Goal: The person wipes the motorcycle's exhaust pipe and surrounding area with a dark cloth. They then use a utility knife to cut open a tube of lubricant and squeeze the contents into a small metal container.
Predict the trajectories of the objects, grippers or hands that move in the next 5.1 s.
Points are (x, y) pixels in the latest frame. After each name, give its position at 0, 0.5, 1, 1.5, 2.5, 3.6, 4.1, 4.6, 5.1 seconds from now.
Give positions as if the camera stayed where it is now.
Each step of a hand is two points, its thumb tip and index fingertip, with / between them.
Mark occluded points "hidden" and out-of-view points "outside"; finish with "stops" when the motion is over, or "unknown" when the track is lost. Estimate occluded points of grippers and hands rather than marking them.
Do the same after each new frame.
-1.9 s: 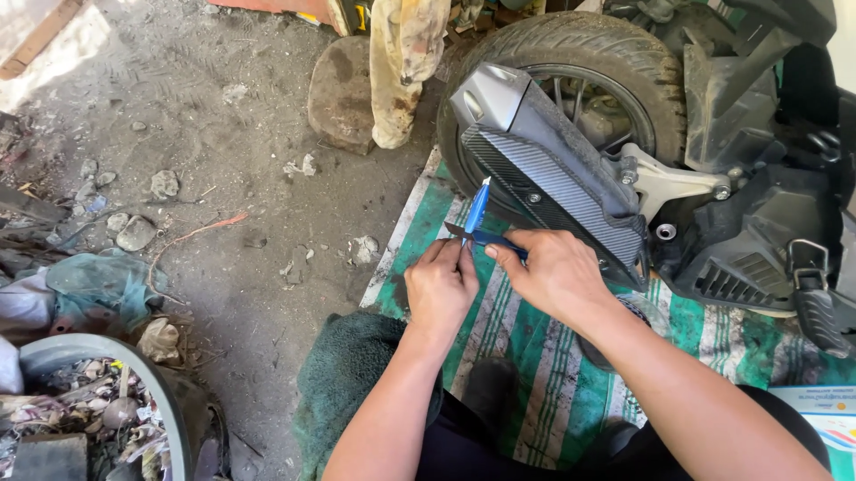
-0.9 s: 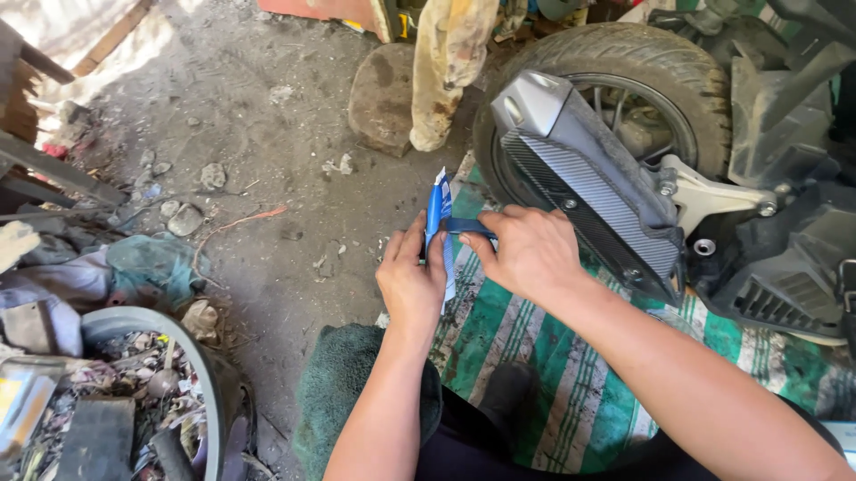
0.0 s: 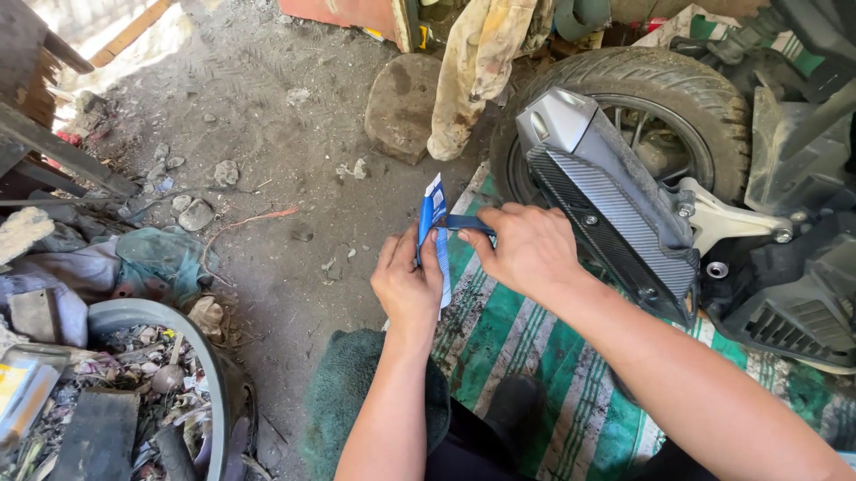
blue utility knife: (467, 223) (461, 208) (449, 199) (491, 252) (662, 318) (721, 279) outside (842, 372) (841, 364)
blue and white lubricant tube: (436, 240) (431, 238) (422, 238) (425, 233) (610, 318) (657, 263) (824, 301) (829, 334) (830, 331)
blue tube end piece with barcode: hidden hidden hidden hidden (454, 214) (469, 221) (586, 226) (674, 255) (684, 229)
left hand: (436, 230)/(424, 221) (424, 222)/(422, 230) (408, 218)/(406, 233) (406, 214)/(406, 229) (451, 230)/(442, 237) (459, 232)/(450, 239) (587, 238)/(568, 243) (688, 267)/(661, 266) (706, 259)/(681, 259)
right hand: (470, 236)/(481, 219) (466, 219)/(476, 209) (463, 200)/(475, 194) (460, 281)/(471, 234) (633, 364)/(615, 309) (688, 288)/(676, 279) (816, 361)/(830, 320) (790, 371)/(821, 347) (788, 355)/(816, 341)

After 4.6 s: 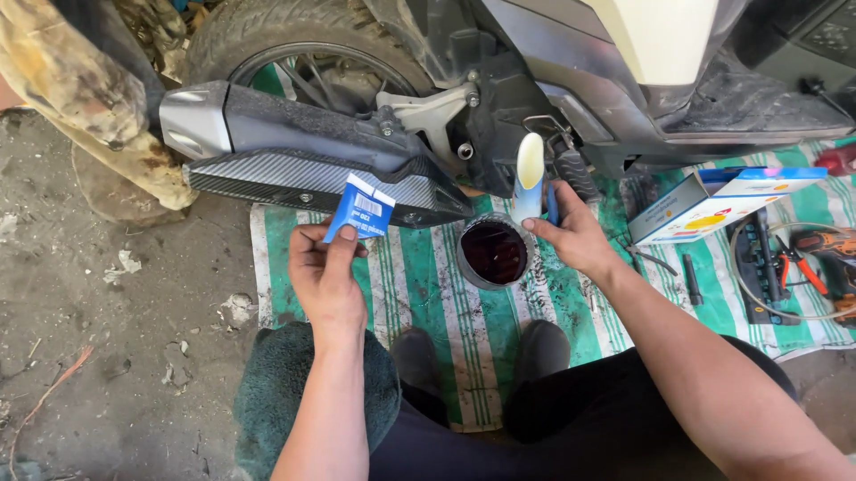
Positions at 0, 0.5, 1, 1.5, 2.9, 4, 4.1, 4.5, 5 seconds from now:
blue utility knife: (552, 203) (546, 198) (557, 200) (555, 201) (551, 225) (499, 344) stops
blue and white lubricant tube: (530, 180) (526, 179) (536, 179) (535, 183) (524, 221) (504, 216) stops
blue tube end piece with barcode: (361, 210) (320, 196) (234, 230) (200, 262) (327, 258) stops
left hand: (348, 226)/(335, 236) (309, 233)/(301, 241) (208, 270)/(208, 279) (172, 297)/(174, 309) (530, 251)/(529, 197) (510, 233)/(495, 200) stops
right hand: (525, 225)/(532, 193) (514, 216)/(525, 191) (526, 222)/(537, 191) (531, 225)/(535, 194) (522, 251)/(528, 209) (533, 354)/(518, 342) stops

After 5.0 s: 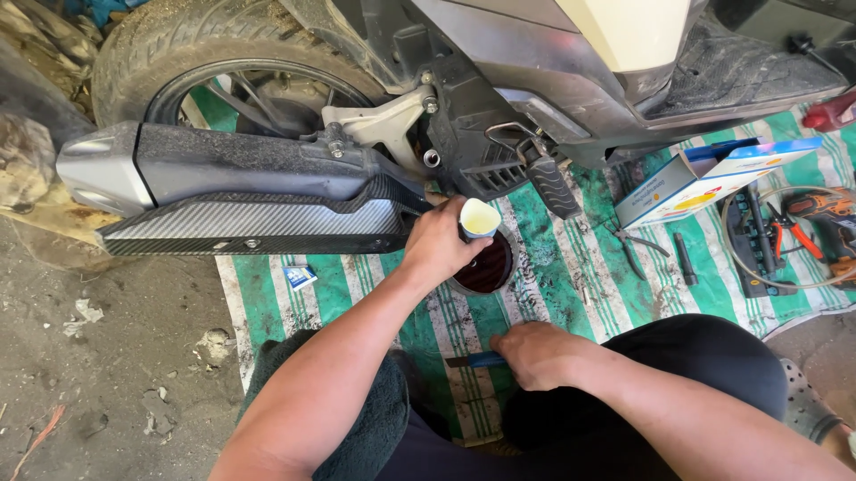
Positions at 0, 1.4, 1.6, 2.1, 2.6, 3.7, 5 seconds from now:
blue utility knife: (484, 359) (483, 360) (482, 360) (479, 368) (480, 370) (493, 318) (793, 62)
right hand: (523, 366)/(505, 354) (520, 365)/(502, 356) (520, 365)/(502, 356) (517, 373)/(500, 360) (519, 375)/(501, 367) (518, 331)/(478, 289) (782, 141)/(818, 120)

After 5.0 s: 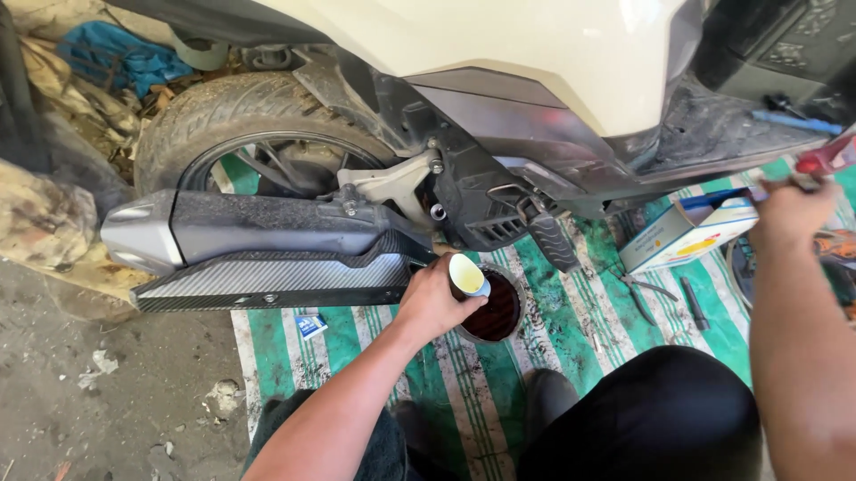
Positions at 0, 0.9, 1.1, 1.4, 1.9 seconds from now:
blue and white lubricant tube: (468, 278) (464, 265) (473, 263) (485, 267) (487, 264)
left hand: (478, 298)/(459, 261) (487, 285)/(457, 262) (491, 284)/(459, 266) (474, 302)/(455, 287) (455, 307)/(444, 303)
right hand: (771, 185)/(802, 165) (492, 311)/(494, 264) (486, 296)/(492, 273) (491, 293)/(499, 271) (495, 289)/(499, 269)

